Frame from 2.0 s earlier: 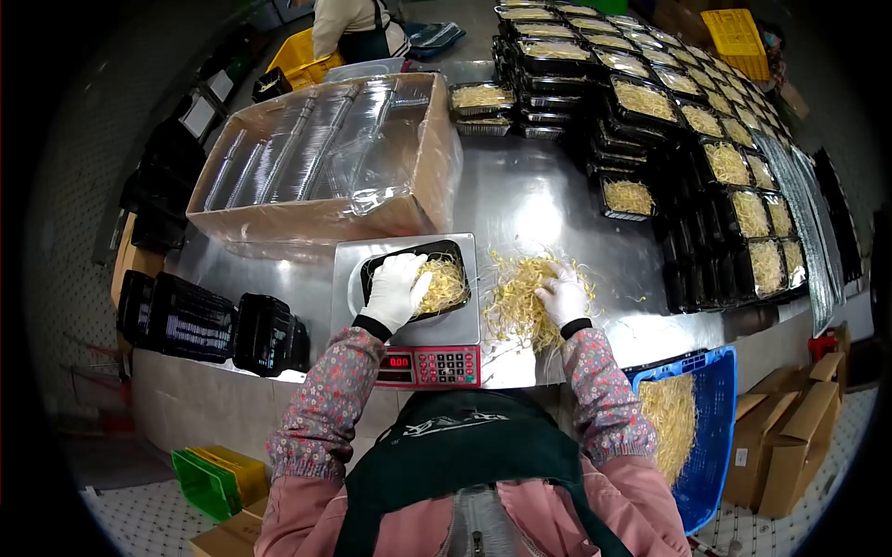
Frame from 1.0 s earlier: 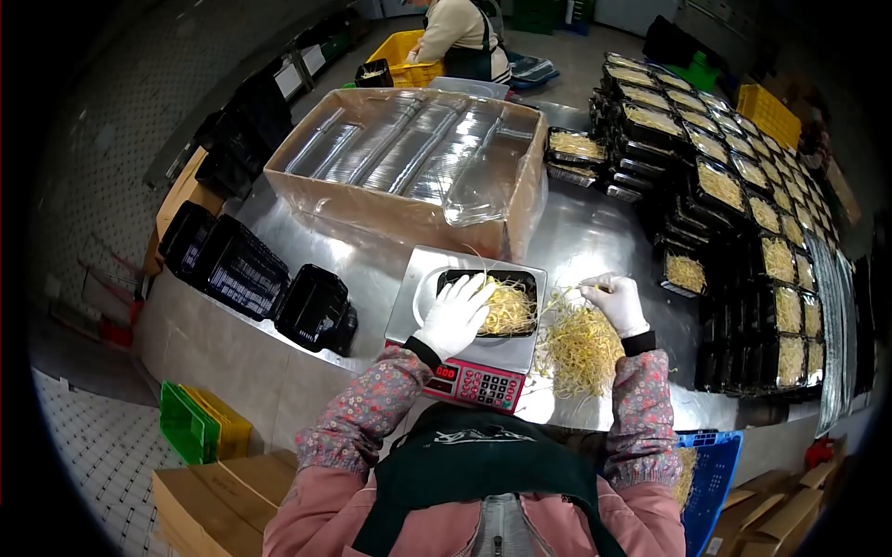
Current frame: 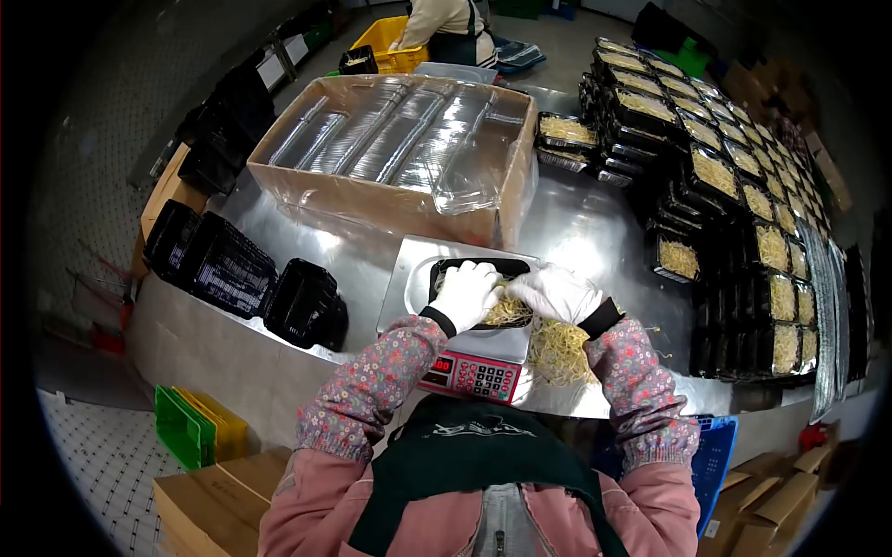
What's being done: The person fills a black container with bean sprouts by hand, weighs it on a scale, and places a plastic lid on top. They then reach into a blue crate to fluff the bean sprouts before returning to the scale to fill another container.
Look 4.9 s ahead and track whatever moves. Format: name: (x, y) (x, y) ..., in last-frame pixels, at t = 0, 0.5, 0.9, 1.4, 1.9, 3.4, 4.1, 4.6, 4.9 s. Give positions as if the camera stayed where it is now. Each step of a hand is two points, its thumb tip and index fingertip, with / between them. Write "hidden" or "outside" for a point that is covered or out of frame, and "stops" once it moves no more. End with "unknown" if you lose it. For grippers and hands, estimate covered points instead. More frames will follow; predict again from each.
black plastic container: (479, 294) (479, 294) (479, 294) (479, 294) (482, 297) (483, 302) (524, 317) (689, 253) (689, 255)
clear plastic lid: hidden (454, 174) (456, 181) (439, 226) (434, 232) (483, 299) (528, 315) (691, 250) (692, 253)
left hand: (497, 295)/(495, 281) (498, 300)/(501, 278) (447, 286)/(446, 268) (329, 215)/(396, 214) (385, 251)/(387, 233) (443, 275)/(448, 265) (473, 314)/(466, 309) (495, 285)/(492, 265) (432, 282)/(413, 262)
right hand: (514, 295)/(513, 294) (480, 263)/(496, 263) (468, 198)/(472, 194) (487, 236)/(477, 228) (512, 330)/(528, 330) (524, 270)/(523, 274) (571, 331)/(582, 320) (689, 261)/(690, 267) (681, 313)/(686, 313)

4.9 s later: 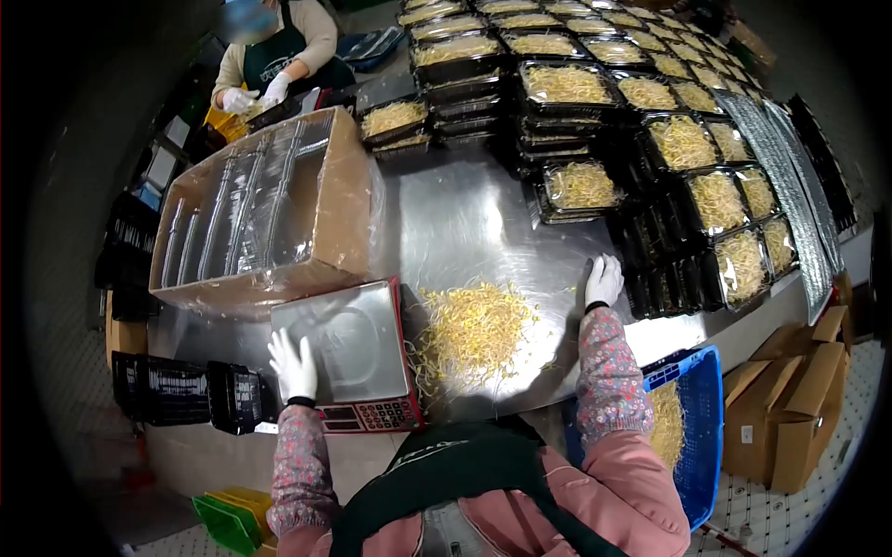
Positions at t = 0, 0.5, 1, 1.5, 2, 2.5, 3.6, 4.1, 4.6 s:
black plastic container: (237, 395) (237, 395) (223, 393) (296, 251) (531, 318) stops
left hand: (305, 343)/(283, 331) (336, 346)/(316, 322) (241, 406)/(241, 404) (299, 328)/(294, 313) (557, 390)/(585, 362) (589, 454)/(636, 411) (654, 465)/(669, 449) (630, 472)/(636, 465) (615, 468)/(631, 437)
right hand: (596, 258)/(606, 253) (468, 258)/(479, 233) (440, 351)/(431, 331) (470, 401)/(478, 383) (616, 526)/(629, 522) (604, 472)/(642, 433) (652, 486)/(660, 473) (631, 488)/(645, 472) (629, 483)/(642, 475)

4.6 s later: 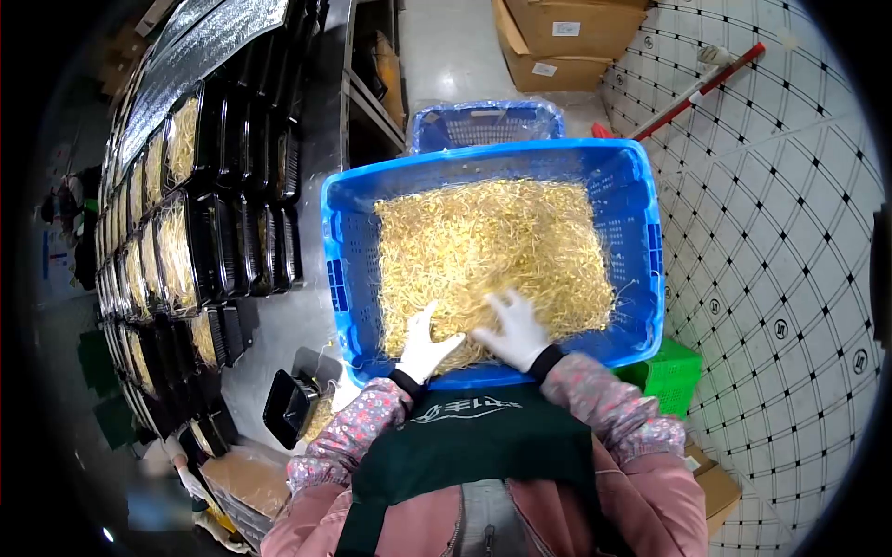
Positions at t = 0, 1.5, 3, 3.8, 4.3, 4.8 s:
left hand: (460, 339)/(432, 303) (434, 329)/(409, 295) (442, 363)/(428, 308) (415, 345)/(431, 308) (448, 323)/(479, 254) (436, 281)/(458, 261)
right hand: (481, 333)/(489, 297) (524, 317)/(527, 290) (457, 359)/(449, 304) (544, 280)/(544, 243) (493, 337)/(487, 257) (569, 249)/(567, 230)

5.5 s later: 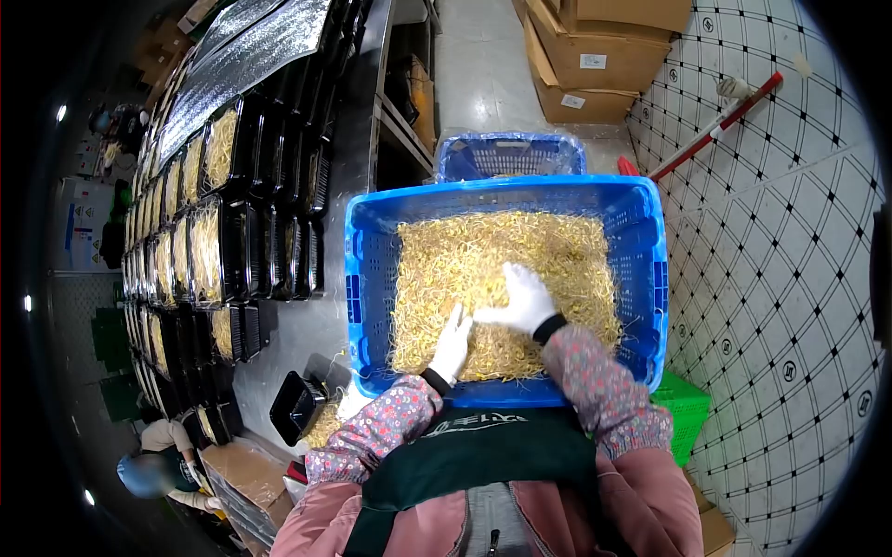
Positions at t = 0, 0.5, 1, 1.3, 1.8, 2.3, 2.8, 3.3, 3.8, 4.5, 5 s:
black plastic container: (295, 407) (295, 407) (300, 402) (308, 403) (270, 504) (308, 533) (306, 524) (303, 532) (301, 539) (302, 528) (302, 528)
handful of bean sprouts: hidden hidden (517, 273) (487, 285) (278, 484) (304, 535) (304, 528) stops
left hand: (469, 319)/(459, 304) (355, 354)/(345, 333) (277, 431)/(285, 438) (289, 429)/(291, 429) (281, 498)/(253, 503) (307, 544)/(290, 551) (306, 532)/(292, 527) (306, 532)/(291, 529) (334, 548)/(295, 550) (310, 525)/(286, 521) (311, 526)/(292, 524)
right hand: (478, 316)/(510, 264) (524, 263)/(544, 213) (520, 287)/(520, 252) (507, 299)/(499, 251) (288, 462)/(281, 457) (319, 532)/(306, 530) (299, 504)/(293, 505) (263, 487)/(257, 485) (302, 516)/(257, 511) (267, 500)/(266, 497) (304, 507)/(298, 501)

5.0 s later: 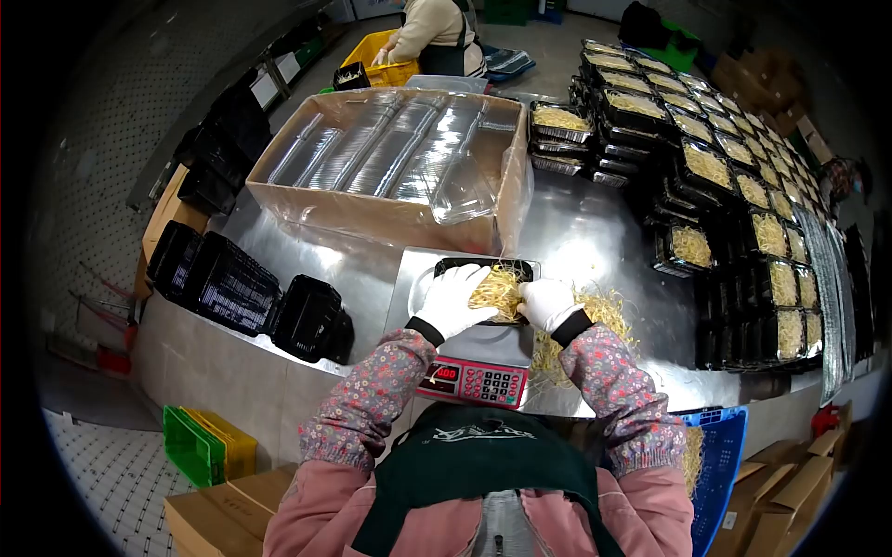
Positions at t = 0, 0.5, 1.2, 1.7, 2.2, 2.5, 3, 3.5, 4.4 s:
black plastic container: (484, 290) (482, 291) (463, 297) (404, 282) (460, 291) stops
clear plastic lid: (463, 191) (463, 191) (463, 191) (463, 191) (463, 191) (463, 191) (447, 185) (412, 265) (466, 292)
handful of bean sprouts: (491, 291) (482, 293) (473, 302) (415, 284) (471, 293) (466, 294) stops
left hand: (493, 312)/(485, 269) (455, 319)/(436, 255) (463, 293)/(464, 277) (406, 279)/(403, 264) (470, 290)/(467, 268) (470, 293)/(469, 265) (407, 274)/(402, 256) (309, 252)/(347, 236) (425, 274)/(428, 266)
right hand: (520, 306)/(525, 295) (611, 303)/(619, 291) (482, 277)/(487, 263) (535, 281)/(558, 256) (486, 286)/(493, 257) (457, 278)/(474, 268) (458, 223)/(455, 220) (461, 297)/(445, 289) (501, 261)/(501, 266)

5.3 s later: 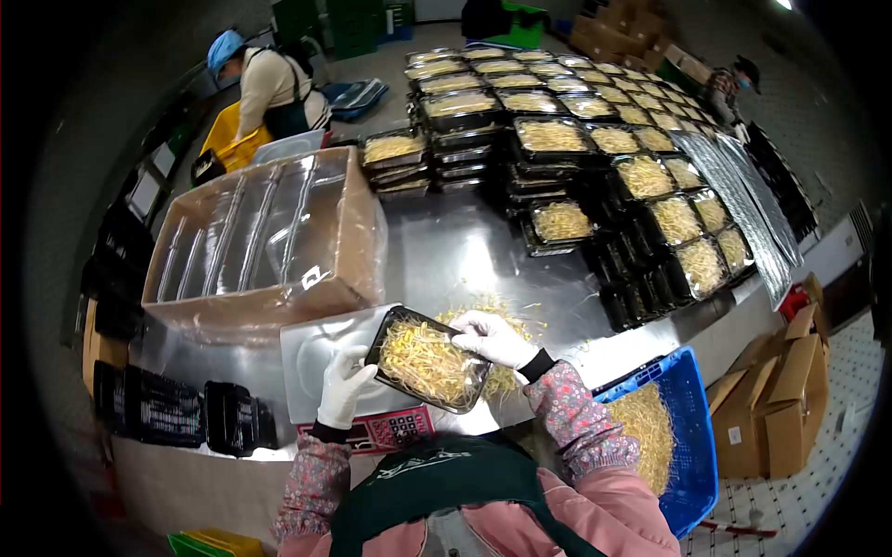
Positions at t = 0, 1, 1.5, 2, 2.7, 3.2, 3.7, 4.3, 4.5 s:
black plastic container: (428, 361) (565, 206) stops
clear plastic lid: (428, 358) (567, 202) stops
black plastic container: (231, 418) (231, 418) (231, 418) (226, 414) (502, 325) (513, 329) stops
handful of bean sprouts: (426, 361) (567, 202) stops
left hand: (373, 371)/(367, 352) (499, 383)/(503, 357) (240, 414)/(209, 410) (238, 419)/(233, 417) (490, 359)/(504, 357) (632, 483)/(656, 464) (632, 500)/(651, 485) (647, 441)/(664, 424) (649, 470)/(666, 448)
right hand: (457, 340)/(456, 329) (500, 304)/(498, 289) (433, 421)/(424, 386) (364, 451)/(347, 439) (501, 426)/(513, 401) (639, 512)/(654, 509) (630, 503)/(645, 497) (682, 475)/(676, 475) (658, 467)/(666, 481)

